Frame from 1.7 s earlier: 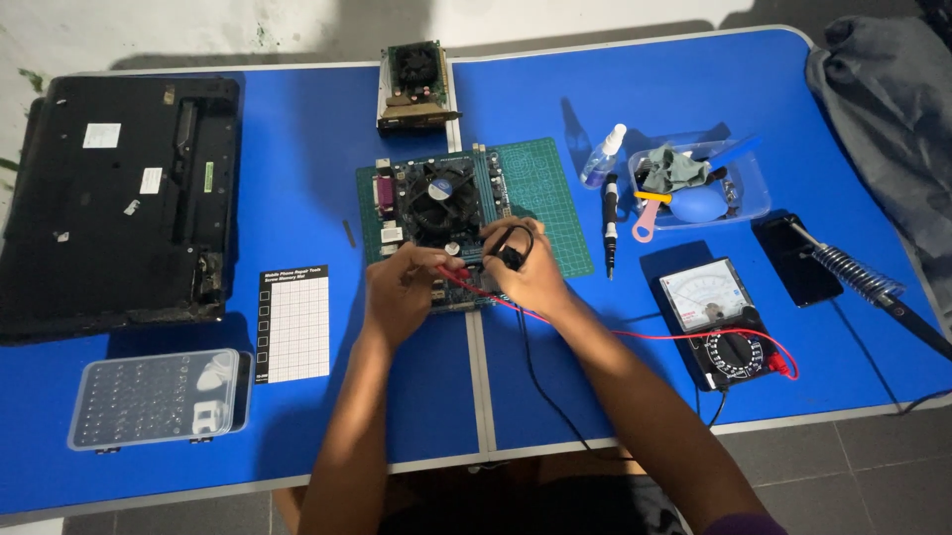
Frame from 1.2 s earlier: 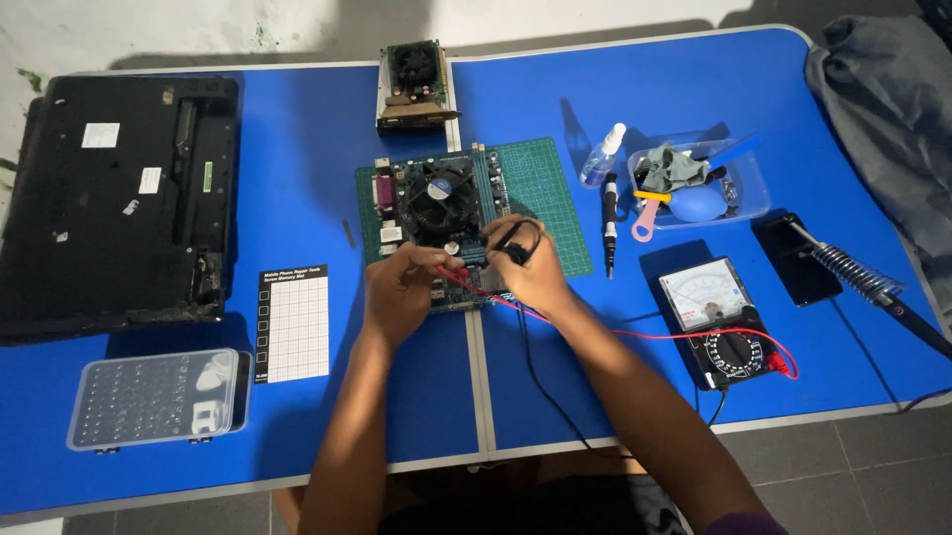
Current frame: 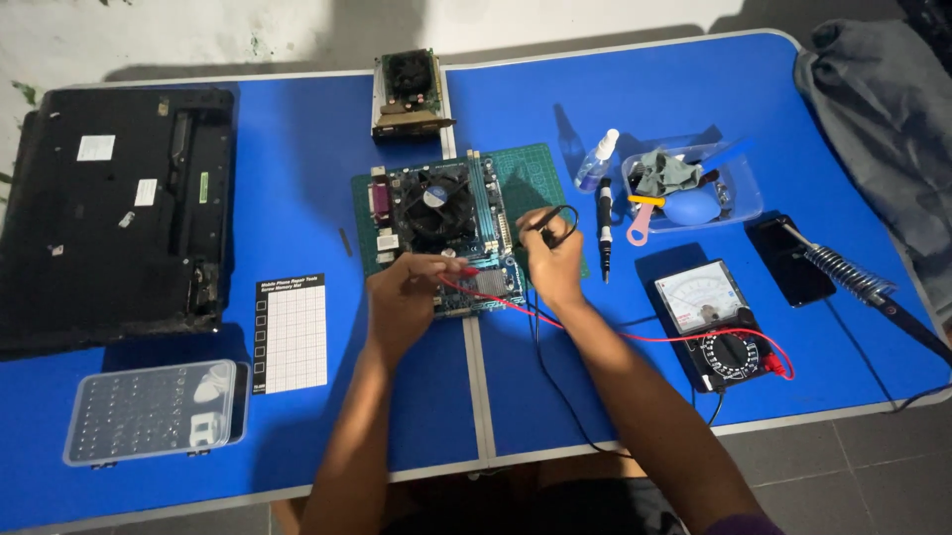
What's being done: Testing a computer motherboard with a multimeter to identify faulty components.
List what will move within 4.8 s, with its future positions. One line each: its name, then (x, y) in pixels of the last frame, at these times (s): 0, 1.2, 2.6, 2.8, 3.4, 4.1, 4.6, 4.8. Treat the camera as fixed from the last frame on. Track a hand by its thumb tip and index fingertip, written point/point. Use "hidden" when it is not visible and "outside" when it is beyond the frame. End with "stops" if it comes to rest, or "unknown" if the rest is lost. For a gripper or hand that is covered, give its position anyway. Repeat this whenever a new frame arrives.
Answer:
red multimeter probe: (454, 275) (487, 262) (502, 273) (500, 273) (492, 267) stops
left hand: (441, 263)/(447, 268) (468, 265)/(477, 266) (502, 267)/(508, 278) (496, 263)/(506, 273) (485, 258)/(495, 260) stops

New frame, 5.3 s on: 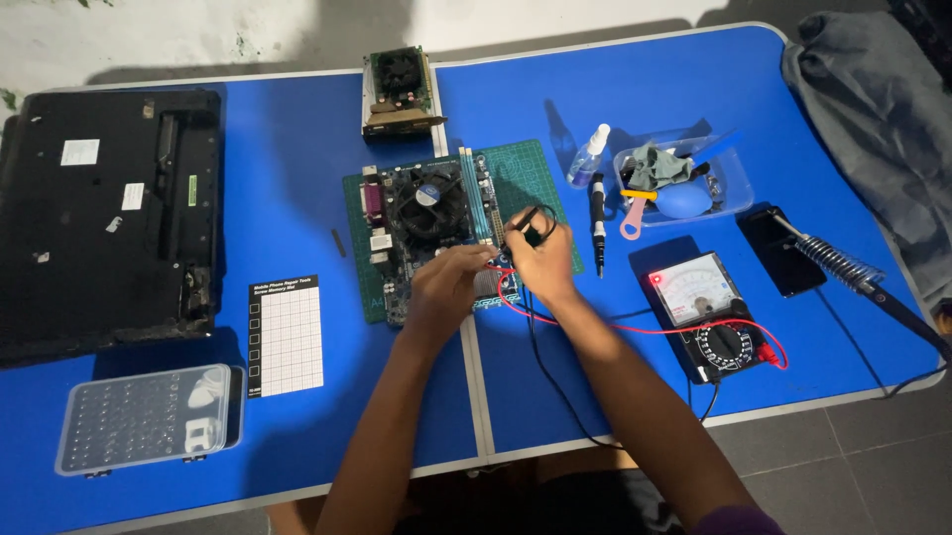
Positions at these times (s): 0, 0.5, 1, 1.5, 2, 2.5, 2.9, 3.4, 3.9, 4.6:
red multimeter probe: (489, 263) (472, 266) (443, 262) (443, 260) (445, 257) (446, 257) (445, 258) (449, 263) (447, 262) (440, 265)
black multimeter probe: (530, 235) (530, 236) (506, 248) (491, 251) stops
left hand: (483, 256)/(492, 261) (466, 255)/(476, 262) (432, 250)/(446, 254) (430, 250)/(444, 253) (429, 251)/(444, 252) (431, 252)/(446, 254) (437, 249)/(450, 254) (440, 255)/(453, 256) (436, 253)/(450, 256) (430, 254)/(446, 261)
right hand: (511, 234)/(505, 235) (507, 232)/(508, 234) (481, 242)/(483, 237) (468, 249)/(466, 241) stops

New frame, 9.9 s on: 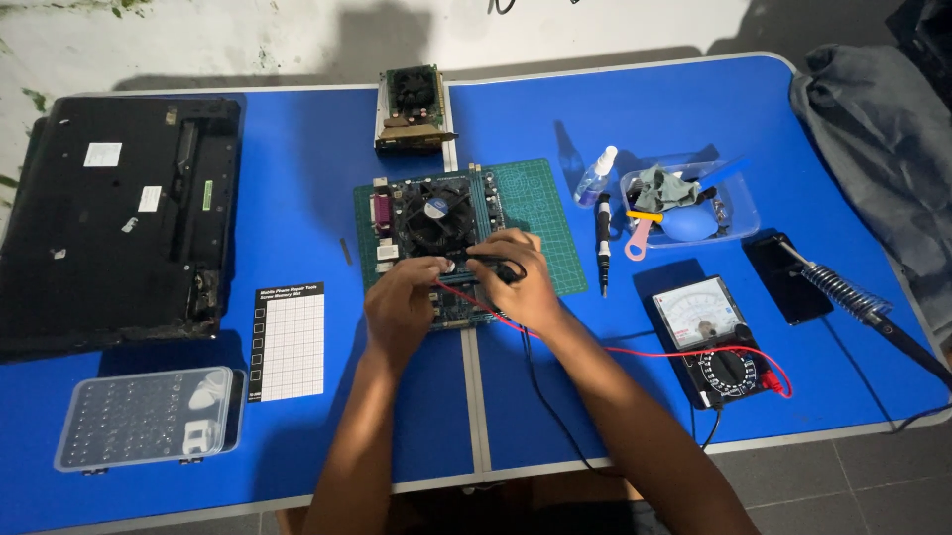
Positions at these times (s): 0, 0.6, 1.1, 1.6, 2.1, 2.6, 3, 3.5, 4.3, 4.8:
red multimeter probe: (440, 275) (442, 263) (442, 263) (441, 262) (440, 265) (417, 276) stops
black multimeter probe: (495, 267) (497, 263) (497, 262) (495, 263) (495, 265) (498, 267) (499, 266) (475, 279) (466, 278) (463, 278)
left hand: (431, 265)/(443, 275) (428, 264)/(441, 273) (429, 265)/(444, 273) (427, 263)/(440, 272) (428, 265)/(441, 275) (410, 262)/(425, 272) stops
right hand: (471, 261)/(471, 255) (472, 257)/(471, 245) (472, 257)/(471, 245) (471, 257)/(467, 245) (472, 259)/(468, 247) (473, 261)/(469, 248) (473, 263)/(471, 248) (459, 276)/(451, 263) (457, 278)/(445, 270) (454, 276)/(439, 263)

